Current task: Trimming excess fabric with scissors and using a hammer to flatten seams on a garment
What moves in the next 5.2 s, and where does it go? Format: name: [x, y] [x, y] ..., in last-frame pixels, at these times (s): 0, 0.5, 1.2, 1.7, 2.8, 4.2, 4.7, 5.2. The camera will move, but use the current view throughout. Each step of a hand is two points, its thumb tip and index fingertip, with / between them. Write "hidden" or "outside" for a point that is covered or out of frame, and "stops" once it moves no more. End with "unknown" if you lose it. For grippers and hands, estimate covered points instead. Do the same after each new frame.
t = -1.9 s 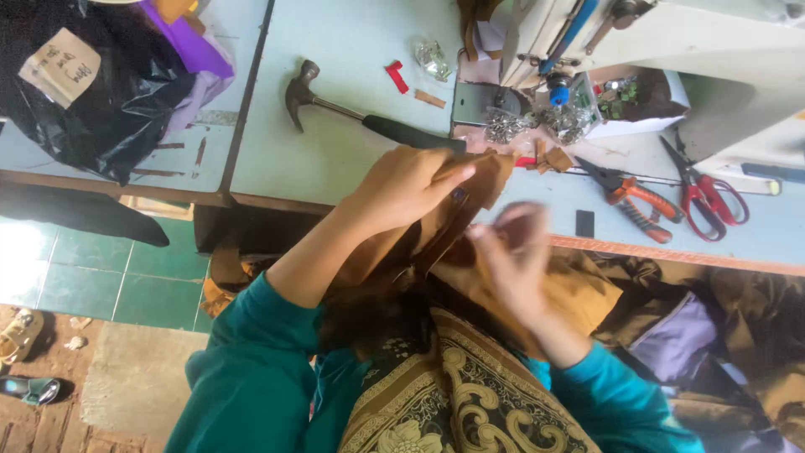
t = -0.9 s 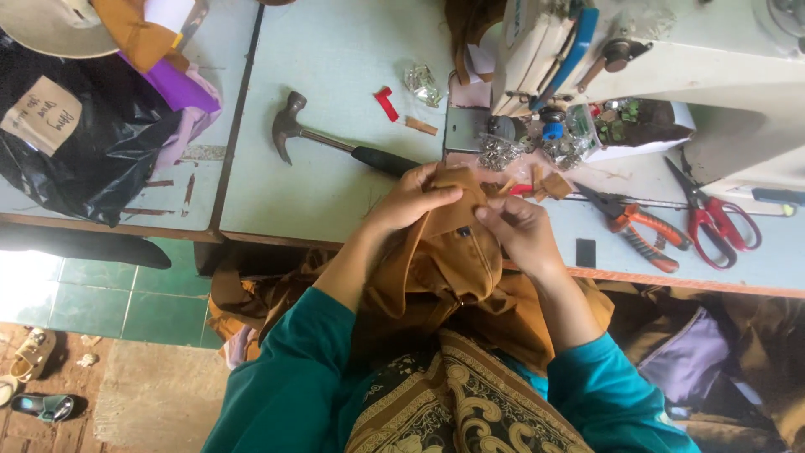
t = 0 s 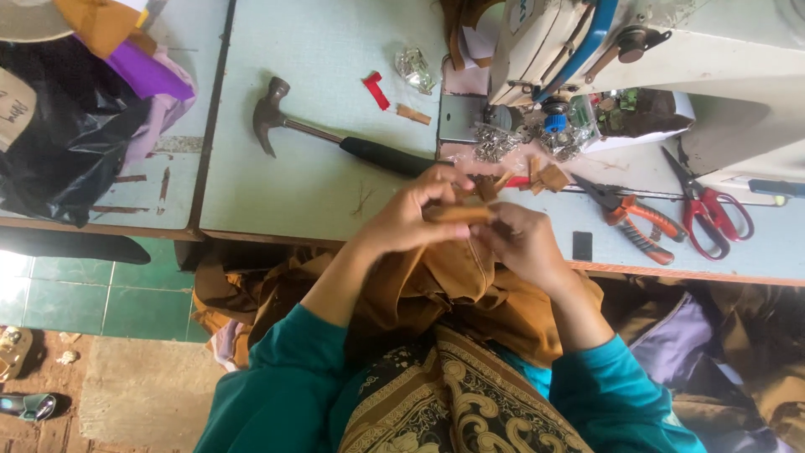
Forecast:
brown garment: [450, 277] [455, 284] [481, 299] [479, 307] [483, 307] stops
red-handled scissors: [697, 198] [697, 198] [698, 198] [721, 227] [580, 260] [558, 267] [546, 269] [539, 265]
left hand: [467, 231]/[449, 219] [464, 235]/[461, 206] [468, 268]/[479, 231] [482, 264]/[484, 254] [491, 253]/[490, 237] [500, 264]/[503, 263] stops
right hand: [469, 230]/[479, 211] [496, 225]/[494, 221] [718, 235]/[718, 207] [718, 264]/[733, 229] [577, 292]/[577, 250] [547, 305]/[559, 264] [536, 307]/[549, 261] [532, 301]/[543, 253]

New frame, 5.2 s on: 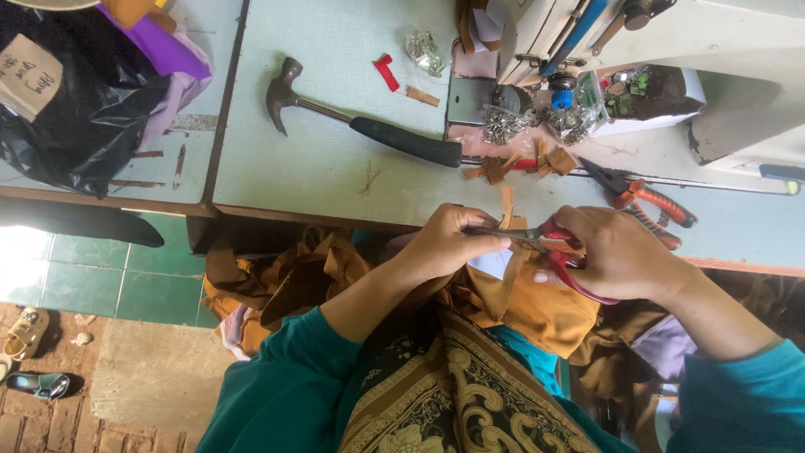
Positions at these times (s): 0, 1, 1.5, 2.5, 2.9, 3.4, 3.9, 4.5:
brown garment: [488, 289] [485, 285] [480, 267] [466, 258] [449, 245] [444, 246] stops
red-handled scissors: [546, 239] [663, 230] [712, 185] [702, 182] stops
left hand: [507, 244]/[510, 240] [493, 232]/[500, 232] [490, 195]/[492, 181] [492, 191]/[483, 187] [458, 157]/[452, 177] [448, 164]/[454, 171] [442, 165]/[452, 165] [443, 163]/[453, 165]
right hand: [537, 279]/[550, 232] [645, 254]/[651, 223] [718, 215]/[728, 193] [499, 230]/[478, 225] [497, 185]/[496, 172] [505, 165]/[499, 165] [497, 144]/[494, 139] [511, 141]/[508, 137]

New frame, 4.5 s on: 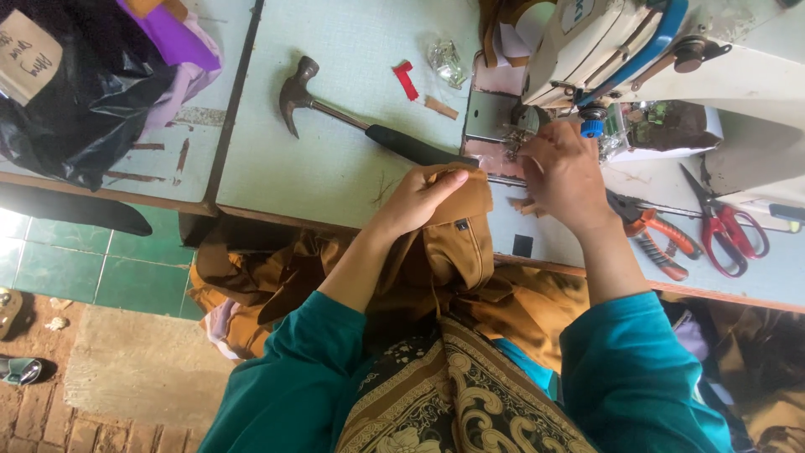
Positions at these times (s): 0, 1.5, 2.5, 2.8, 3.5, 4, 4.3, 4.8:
left hand: [464, 179]/[472, 180] [464, 177]/[470, 180] [476, 169]/[482, 172] [480, 175]/[483, 171] [480, 180]/[482, 170] [472, 184]/[472, 172] [473, 188]/[471, 178] [479, 187]/[477, 182]
right hand: [527, 158]/[524, 153] [531, 149]/[526, 155] [497, 181]/[494, 181] [472, 184]/[480, 179] [485, 179]/[476, 175] [478, 188]/[476, 182] [481, 195]/[480, 187] [476, 195]/[478, 184]

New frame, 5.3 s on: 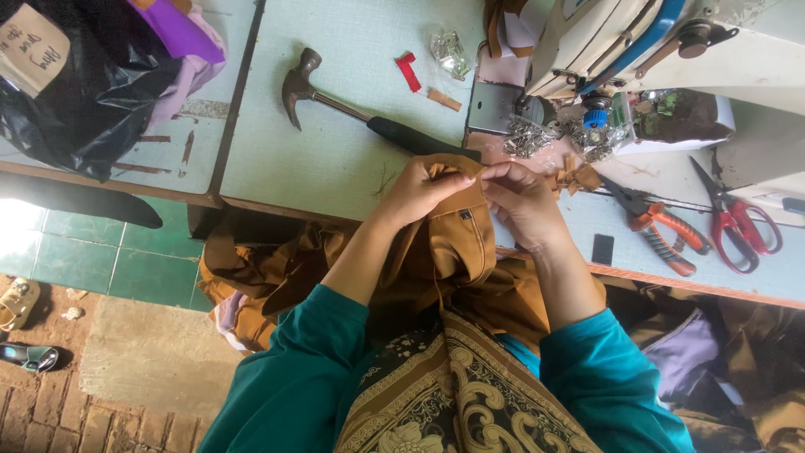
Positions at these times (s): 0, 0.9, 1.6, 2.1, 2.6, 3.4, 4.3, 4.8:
left hand: [474, 183]/[472, 179] [484, 174]/[486, 180] [483, 167]/[493, 175] [476, 177]/[488, 182] [487, 218]/[488, 200] [487, 215]/[493, 197] [479, 205]/[482, 195] [481, 213]/[469, 205]
right hand: [477, 187]/[481, 176] [496, 197]/[481, 197] [488, 209]/[487, 212] [491, 211]/[491, 213] [491, 211]/[489, 213] [493, 210]/[491, 214] [489, 210]/[489, 216] [482, 216]/[482, 219]

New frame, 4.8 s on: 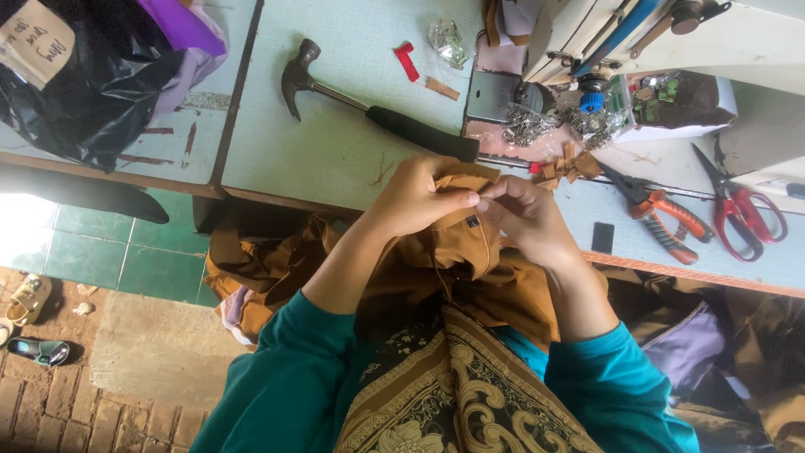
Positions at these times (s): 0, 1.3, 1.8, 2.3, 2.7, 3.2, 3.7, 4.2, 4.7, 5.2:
left hand: [478, 200]/[465, 192] [461, 201]/[468, 188] [469, 190]/[470, 186] [471, 193]/[466, 186] [470, 185]/[477, 186] [470, 184]/[463, 182] [475, 170]/[473, 186] [492, 209]/[483, 197] [440, 246]/[442, 212] [453, 234]/[479, 206]
right hand: [479, 204]/[480, 207] [479, 194]/[488, 190] [481, 190]/[490, 182] [480, 202]/[487, 201] [475, 196]/[489, 196] [478, 206]/[488, 192] [506, 200]/[507, 199] [494, 216]/[494, 199] [484, 219]/[490, 217] [487, 228]/[482, 231]

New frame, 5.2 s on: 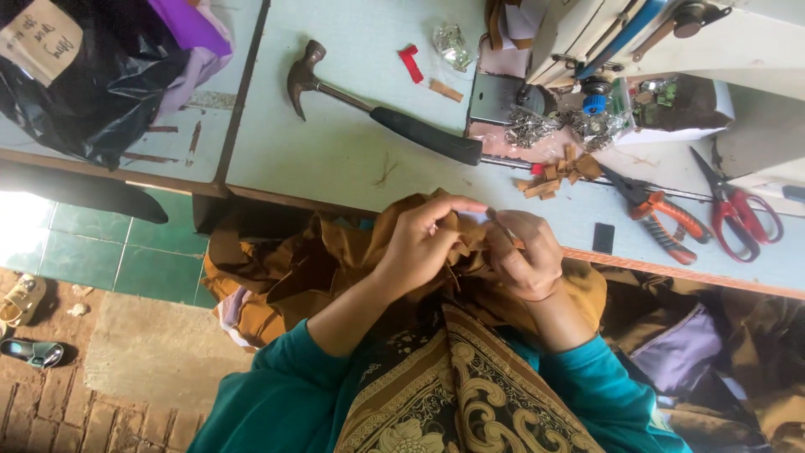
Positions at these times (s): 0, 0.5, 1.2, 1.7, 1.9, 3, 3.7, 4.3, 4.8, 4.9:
brown garment: [465, 267] [467, 267] [472, 264] [462, 251] [443, 240] [418, 236] stops
left hand: [457, 231]/[483, 203] [477, 235]/[476, 216] [472, 218]/[470, 189] [459, 198]/[452, 175] [454, 177]/[463, 162] [461, 174]/[460, 160] stops
right hand: [491, 226]/[486, 229] [489, 228]/[504, 220] [498, 214]/[500, 211] [484, 192]/[479, 188] [488, 112]/[487, 110] [469, 80]/[471, 80] [456, 78]/[460, 83] [464, 58]/[471, 61] [462, 67]/[471, 72] [464, 83]/[471, 91]

